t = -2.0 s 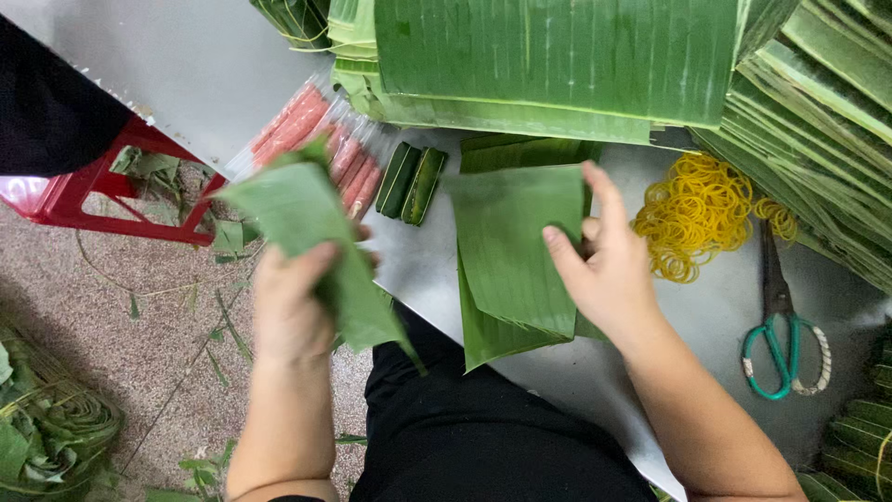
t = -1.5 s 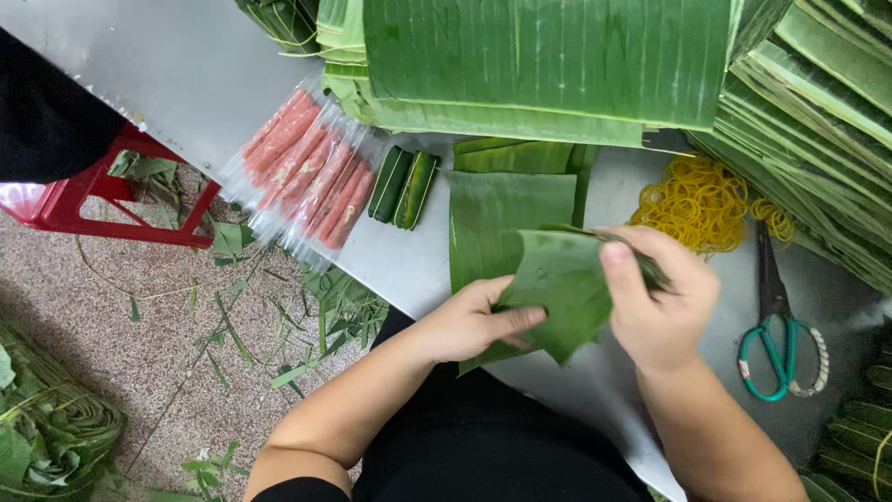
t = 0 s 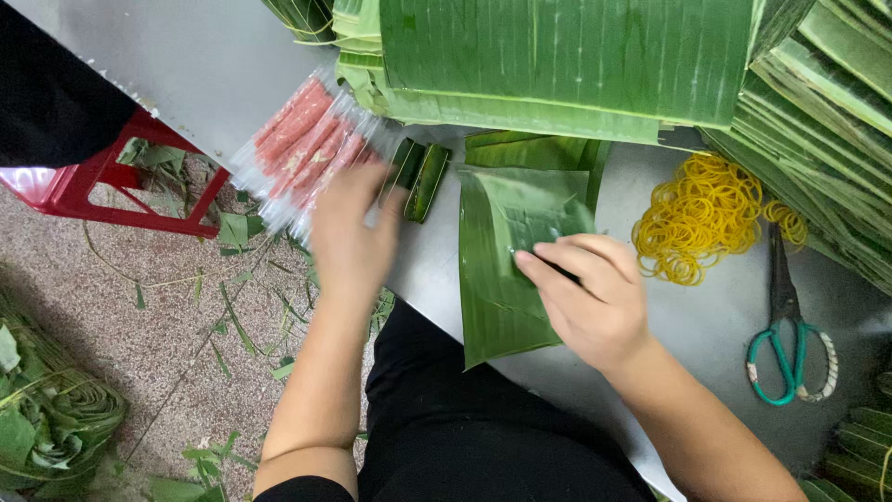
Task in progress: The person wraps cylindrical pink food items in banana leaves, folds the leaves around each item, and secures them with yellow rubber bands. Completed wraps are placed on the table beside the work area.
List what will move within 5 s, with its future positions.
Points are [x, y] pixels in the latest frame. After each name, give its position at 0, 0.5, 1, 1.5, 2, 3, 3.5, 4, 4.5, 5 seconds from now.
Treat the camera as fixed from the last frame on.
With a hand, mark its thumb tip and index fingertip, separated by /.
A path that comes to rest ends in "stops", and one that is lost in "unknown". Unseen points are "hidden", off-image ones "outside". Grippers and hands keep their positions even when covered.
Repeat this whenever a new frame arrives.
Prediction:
bunch of banana leaf scraps: [537, 223] [513, 250] [518, 242] [518, 242] [523, 240] [512, 235] hidden hidden hidden hidden
banana leaf wrapper: [491, 251] [491, 251] [491, 251] [491, 251] [491, 251] [519, 255] [527, 247] [529, 247] [530, 223] [524, 193]
left hand: [402, 195]/[390, 171] [365, 185]/[343, 165] [461, 244]/[501, 250] [494, 260]/[473, 269] [517, 271]/[506, 258] [507, 325]/[518, 304] [514, 259]/[517, 241] [519, 263]/[513, 240] [516, 246]/[521, 219] [508, 210]/[527, 148]
right hand: [536, 274]/[524, 262] [502, 303]/[497, 263] [563, 283]/[547, 281] [553, 268]/[569, 272] [541, 274]/[543, 258] [539, 258]/[534, 231] [540, 257]/[540, 242] [536, 267]/[539, 236] [542, 244]/[543, 211] [533, 215]/[537, 177]

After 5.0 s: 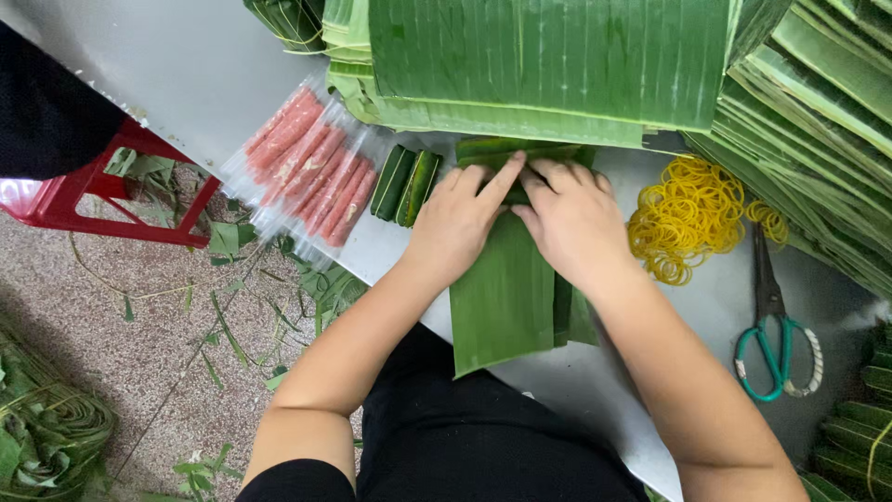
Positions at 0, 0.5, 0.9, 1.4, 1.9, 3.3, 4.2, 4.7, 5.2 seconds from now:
banana leaf wrapper: [513, 192] [508, 250] [512, 268] [516, 282] [523, 310] [537, 315] [538, 301] [527, 301] [501, 260]
yellow rubber band: hidden hidden hidden hidden hidden hidden hidden [546, 273] [496, 258]
left hand: [499, 210]/[515, 150] [507, 272]/[515, 229] [511, 286]/[517, 244] [511, 349]/[498, 234] [518, 326]/[534, 263] [532, 364]/[522, 258] [535, 364]/[526, 242] [506, 354]/[513, 252] [500, 305]/[505, 230]
right hand: [523, 215]/[526, 177] [534, 263]/[523, 210] [514, 337]/[509, 258] [522, 332]/[512, 258] [510, 328]/[506, 297] [540, 269]/[535, 258] [665, 235]/[671, 236] [563, 289]/[556, 295] [510, 312]/[520, 305]

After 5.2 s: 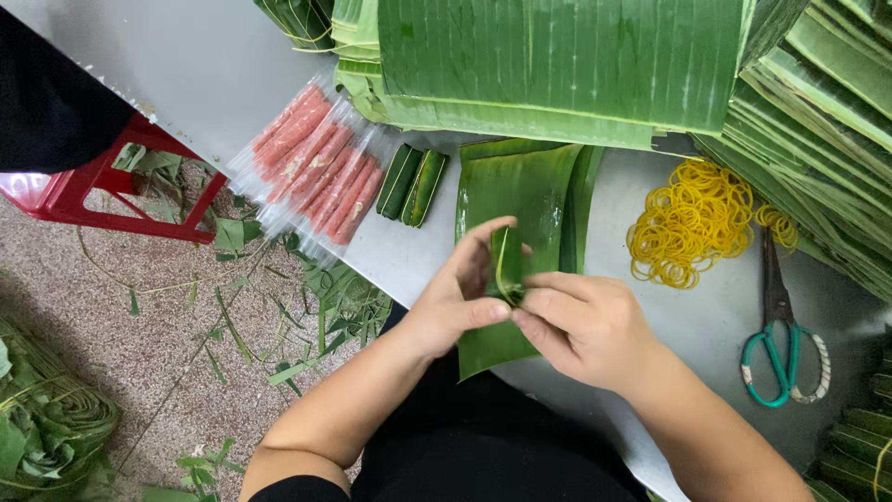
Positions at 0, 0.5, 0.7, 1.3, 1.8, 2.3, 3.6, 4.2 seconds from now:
banana leaf wrapper: [507, 265] [490, 297] [499, 303] [509, 325] [393, 188] [385, 196] stops
yellow rubber band: [502, 262] [515, 286] [520, 311] [530, 334] hidden hidden hidden hidden
large dark banana leaf: [557, 61] [557, 61] [557, 61] [557, 61] [551, 60] [537, 10] [337, 138] [420, 163]
left hand: [505, 311]/[511, 233] [529, 322]/[453, 269] [533, 341]/[477, 256] [505, 390]/[532, 263] [398, 255]/[409, 182] [432, 252]/[434, 199] [350, 197]/[348, 166] [446, 224]/[440, 194]
right hand: [515, 318]/[526, 311] [580, 274]/[532, 239] [532, 301]/[510, 242] [556, 278]/[531, 283] [549, 165]/[554, 146] [611, 8]/[617, 25] [761, 160]/[735, 167] [547, 244]/[566, 216]

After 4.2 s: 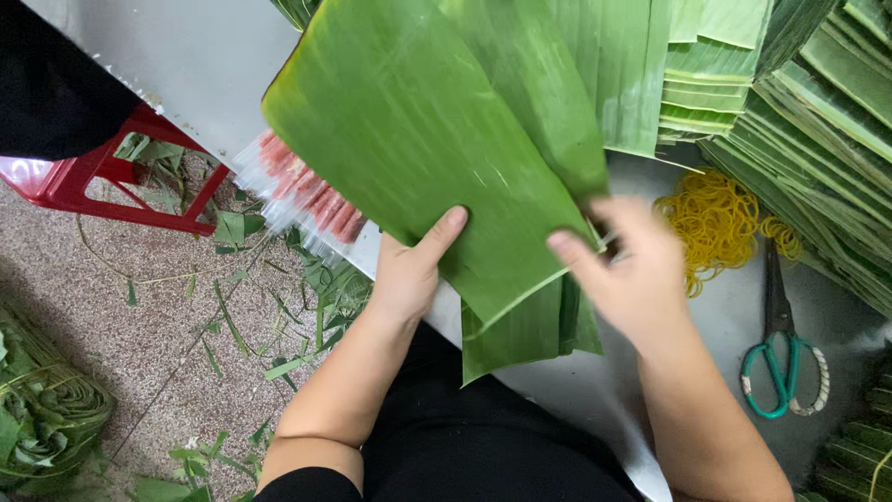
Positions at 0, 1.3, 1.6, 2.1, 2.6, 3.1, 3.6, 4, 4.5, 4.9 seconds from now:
large dark banana leaf: [439, 153] [277, 172] [255, 218] [207, 186] [491, 297] [497, 337] stops
large light green banana leaf: [620, 77] [620, 77] [620, 77] [620, 77] [620, 77] [620, 77] [620, 77] [620, 77] [539, 44] [512, 105]
bunch of torn banana leaf strips: hidden [594, 150] [549, 178] [798, 300] [644, 264] [511, 233] [248, 246] [409, 223] [377, 212] [486, 267]
left hand: [459, 217]/[453, 187] [275, 189]/[288, 152] [336, 243]/[333, 195] [186, 206]/[196, 171] [450, 284]/[442, 193] [520, 273]/[536, 223] [226, 207]/[271, 206] [422, 244]/[435, 216] [403, 227]/[414, 198] [439, 194]/[471, 169]
right hand: [559, 240]/[579, 213] [578, 271]/[528, 239] [529, 254]/[510, 276] outside unknown

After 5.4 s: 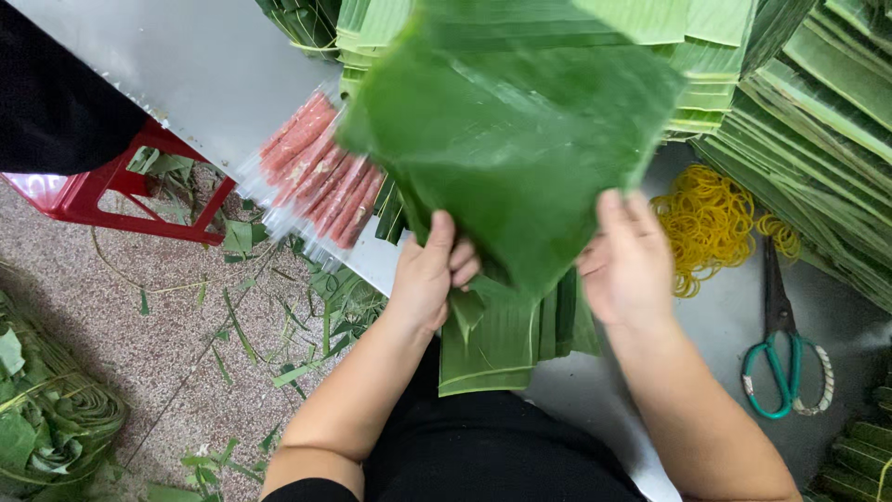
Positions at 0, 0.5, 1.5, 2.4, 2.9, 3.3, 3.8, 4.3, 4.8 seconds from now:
large light green banana leaf: [509, 146] [673, 157] [518, 127] [482, 148] [440, 174] [385, 176] [108, 134] [489, 261] [489, 261]
bunch of torn banana leaf strips: [467, 307] [359, 195] [353, 144] [238, 129] [243, 144] [222, 53] [293, 275] [422, 167] [332, 178]
left hand: [435, 208]/[459, 216] [342, 194]/[391, 189] [402, 179]/[437, 160] [353, 175]/[347, 149] [391, 218]/[401, 205] [392, 205]/[368, 170] [245, 185]/[257, 171] [425, 232]/[399, 197] [361, 224]/[381, 206]
right hand: [619, 204]/[609, 189] [605, 268]/[595, 242] [592, 244]/[571, 216] [604, 270]/[572, 254] [529, 308]/[531, 268] [548, 307]/[578, 306] [890, 215]/[821, 253] [449, 356]/[444, 291] [505, 166]/[511, 144]

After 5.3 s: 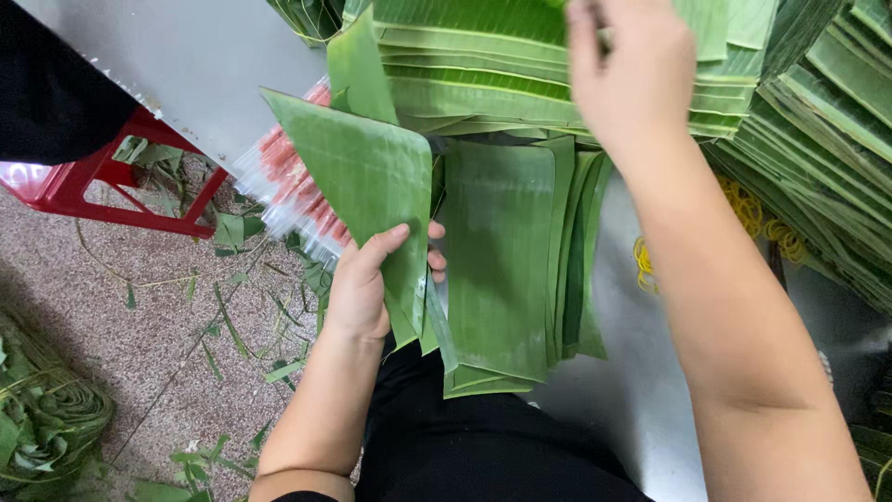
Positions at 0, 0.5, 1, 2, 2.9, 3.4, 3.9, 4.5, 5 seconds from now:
bunch of torn banana leaf strips: [369, 188] [333, 75] [316, 144] [536, 318] [510, 346] [505, 258] [510, 259] stops
pale banana leaf with blemish: [557, 11] [531, 130] [546, 117] [650, 68] stops
pink meat roll in plastic: hidden hidden hidden hidden hidden hidden [315, 119] [496, 278] [511, 287]
left hand: [400, 228]/[421, 213] [411, 166]/[445, 146] [364, 201]/[377, 185] [500, 257]/[540, 251] [539, 349]/[533, 330] [343, 159]/[319, 129] [328, 143]/[309, 115] [460, 265]/[477, 259] [479, 290]/[465, 297]
right hand: [585, 11]/[587, 8] [569, 223]/[548, 220] [675, 173]/[643, 149] [556, 306]/[531, 281] [533, 314]/[556, 306] [512, 317]/[492, 292] [495, 329]/[490, 287] [547, 299]/[537, 302] [546, 291]/[569, 301]

